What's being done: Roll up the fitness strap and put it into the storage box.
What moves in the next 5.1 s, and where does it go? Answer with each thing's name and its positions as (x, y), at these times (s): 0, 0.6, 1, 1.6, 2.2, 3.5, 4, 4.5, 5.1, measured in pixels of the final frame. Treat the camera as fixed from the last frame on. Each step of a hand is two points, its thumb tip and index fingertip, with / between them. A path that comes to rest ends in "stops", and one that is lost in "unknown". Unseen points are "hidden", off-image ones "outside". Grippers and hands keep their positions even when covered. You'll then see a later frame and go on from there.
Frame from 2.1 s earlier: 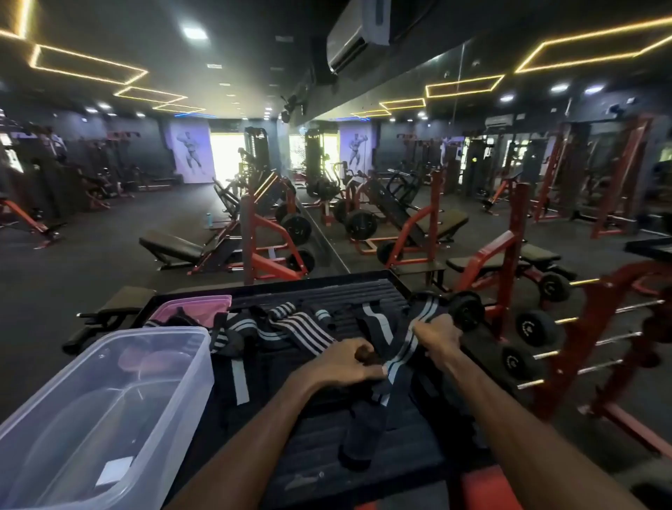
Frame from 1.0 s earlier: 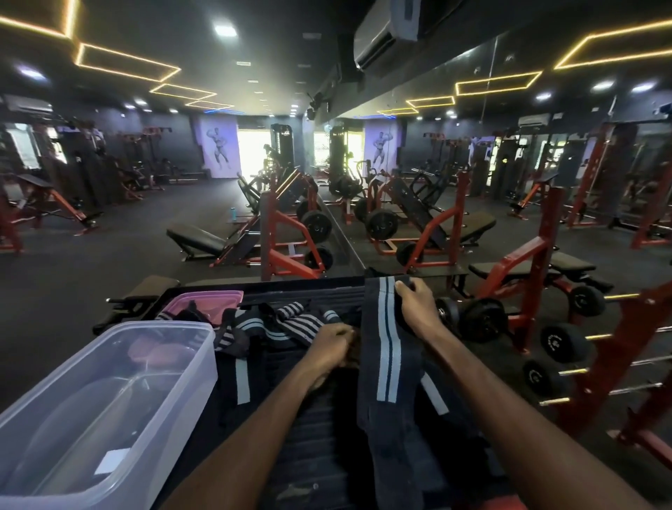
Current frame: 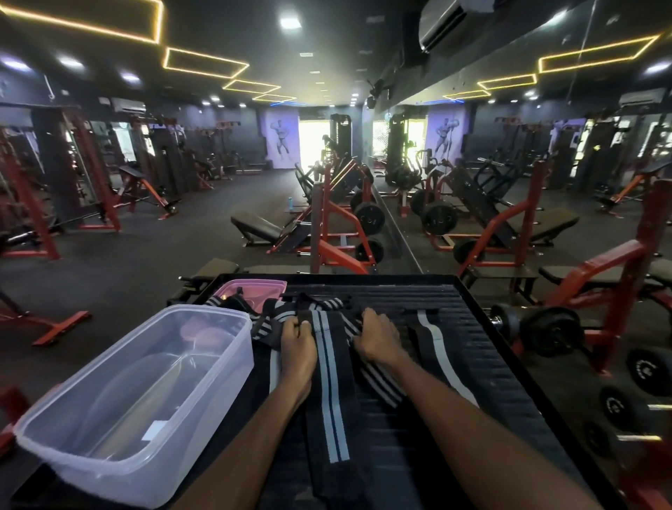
black wrist wrap with two grey stripes: (330, 384) (334, 380) (340, 387) (340, 397) (342, 394) (332, 403) (332, 406) (336, 391) (325, 440)
black wrist wrap with two grey stripes: (286, 314) (286, 314) (286, 314) (350, 322) (371, 282) (387, 328) (390, 323) (351, 307) (363, 383)
black wrist wrap with four white stripes: (378, 373) (418, 316) (441, 351) (449, 328) stops
left hand: (306, 326)/(315, 328) (312, 324)/(319, 320) (318, 336)/(327, 333) (334, 324)/(325, 303) (363, 350)/(347, 315) (347, 346)/(330, 319) (342, 351)/(323, 318) (331, 338)/(306, 316) (349, 354)/(343, 337)
right hand: (358, 338)/(361, 331) (432, 291)/(427, 291) (431, 306)/(436, 302) (360, 331)/(367, 319) (397, 270)/(394, 256) (414, 292)/(418, 283) (349, 340)/(346, 330) (352, 309)/(351, 303) (338, 338)/(346, 354)

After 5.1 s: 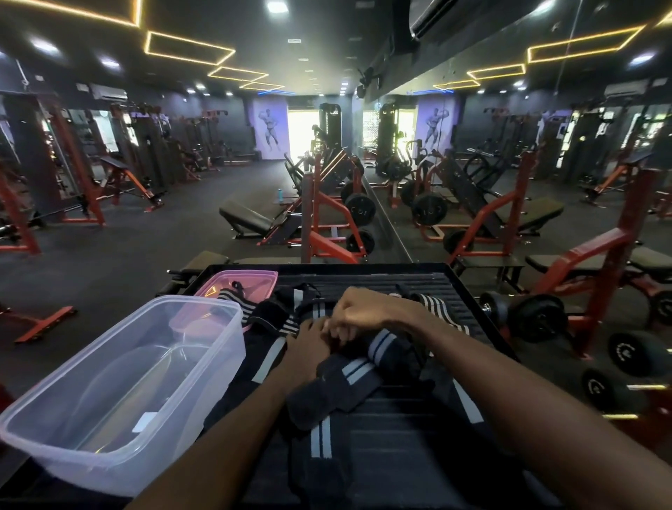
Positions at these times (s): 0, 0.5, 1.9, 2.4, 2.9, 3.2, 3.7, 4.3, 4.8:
black wrist wrap with two grey stripes: (319, 426) (323, 362) (311, 398) stops
black wrist wrap with two grey stripes: (357, 368) (361, 371) (362, 354) (369, 345) (383, 362) (382, 366) (377, 364) stops
left hand: (342, 342)/(336, 325) (323, 323)/(311, 312) (333, 324)/(342, 306) (352, 298)/(350, 294) (361, 288)/(370, 296) (367, 297)/(369, 313) (365, 298)/(366, 304) (362, 306)/(362, 306) (362, 306)/(361, 305)
right hand: (331, 325)/(339, 342) (355, 337)/(374, 340) (370, 307)/(373, 310) (368, 320)/(370, 295) (376, 285)/(385, 301) (374, 290)/(380, 308) (368, 297)/(369, 311) (369, 307)/(367, 303) (372, 305)/(369, 301)

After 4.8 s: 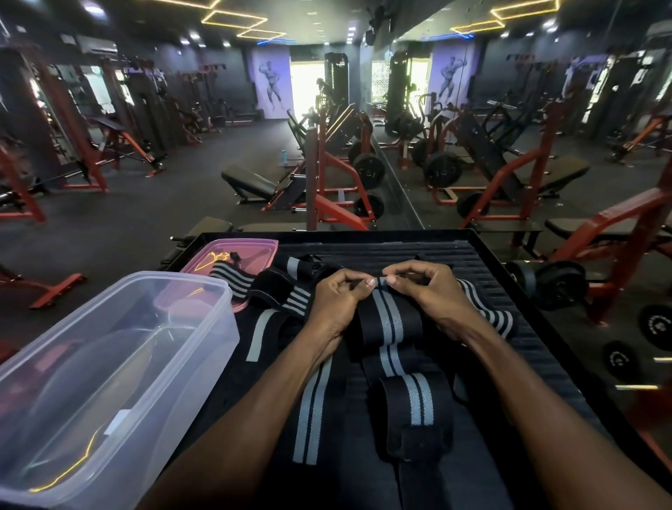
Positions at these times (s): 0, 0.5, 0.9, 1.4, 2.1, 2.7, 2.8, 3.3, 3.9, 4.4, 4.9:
black wrist wrap with two grey stripes: (392, 355) (392, 358) (392, 356) (386, 348) (389, 346) (393, 346) (391, 346) (393, 329) (388, 324) (387, 323) (379, 316)
left hand: (376, 283)/(374, 282) (376, 283)/(378, 282) (378, 279)/(378, 283) (380, 270)/(381, 277) (383, 273)/(384, 274) (382, 277)/(384, 272) (383, 280)/(385, 272) (378, 282)/(381, 269) (380, 277)/(380, 267) (380, 273)/(378, 269) (378, 271)/(376, 272)

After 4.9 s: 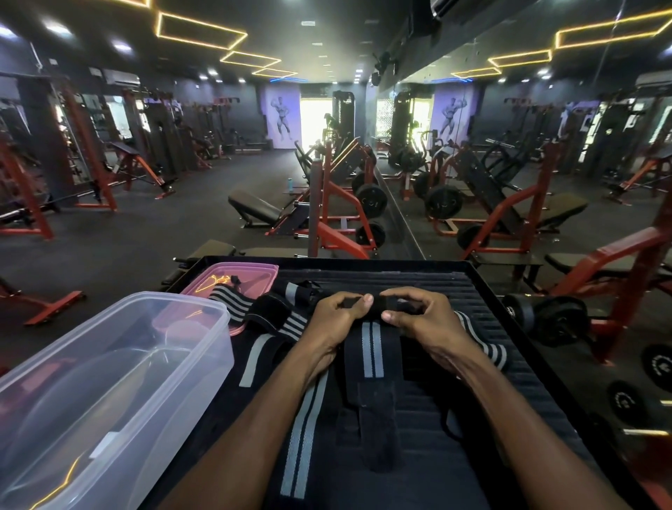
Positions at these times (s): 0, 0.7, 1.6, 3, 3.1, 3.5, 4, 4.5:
black wrist wrap with two grey stripes: (304, 426) (304, 426) (304, 426) (304, 426) (304, 426) (304, 426) (304, 426) (310, 398)
black wrist wrap with two grey stripes: (374, 345) (377, 333) (377, 312) (377, 311) (379, 310) (378, 312) (375, 318) (379, 332)
left hand: (374, 300)/(372, 301) (376, 313)/(373, 297) (379, 315)/(369, 292) (383, 319)/(380, 304) (383, 310)/(382, 307) (376, 327)/(378, 302) (372, 331)/(376, 310) (323, 318)/(319, 324)
right hand: (382, 315)/(380, 296) (389, 308)/(387, 292) (384, 311)/(382, 292) (385, 315)/(383, 301) (385, 316)/(384, 299) (382, 309)/(379, 307) (375, 337)/(372, 317) (378, 347)/(381, 328)

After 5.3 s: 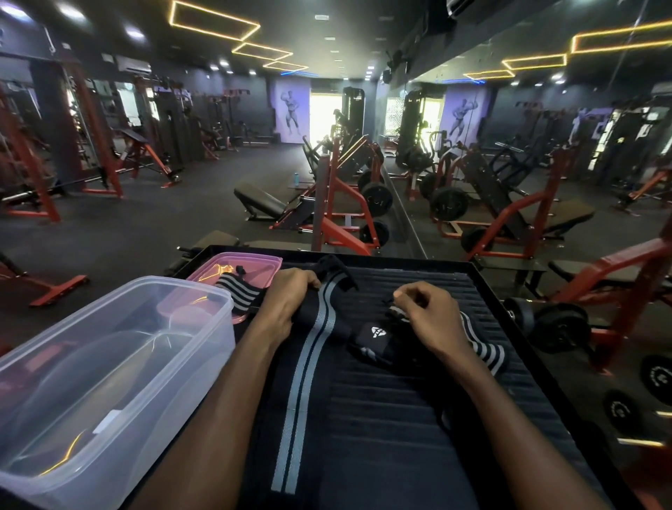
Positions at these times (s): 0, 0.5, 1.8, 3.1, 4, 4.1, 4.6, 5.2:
black wrist wrap with two grey stripes: (309, 363) (340, 361) (370, 369) (368, 371) (370, 366) stops
left hand: (319, 283)/(325, 284) (361, 292)/(373, 297) (326, 281)/(330, 269) (367, 293)/(367, 293) (375, 286)/(374, 289) (374, 286)/(371, 291) (373, 301)/(372, 290) (371, 288)/(372, 288)
right hand: (396, 292)/(395, 294) (386, 293)/(382, 297) (392, 304)/(382, 294) (381, 297)/(379, 296) (389, 291)/(383, 287) (391, 291)/(382, 291) (382, 299)/(378, 294) (379, 298)/(376, 285)

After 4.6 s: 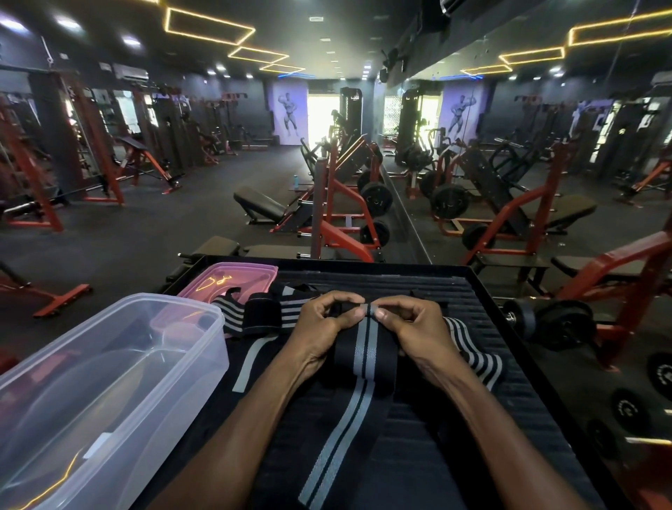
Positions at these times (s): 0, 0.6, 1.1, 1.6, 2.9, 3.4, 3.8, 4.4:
black wrist wrap with two grey stripes: (360, 389) (358, 384) (348, 388) (361, 391) (366, 377) (364, 372) (362, 371) (367, 363)
left hand: (366, 314)/(364, 303) (363, 301)/(364, 301) (362, 299)/(364, 303) (364, 305)/(364, 300) (369, 310)/(374, 305) (367, 313)/(370, 300) (362, 311)/(366, 304) (368, 323)/(371, 305)

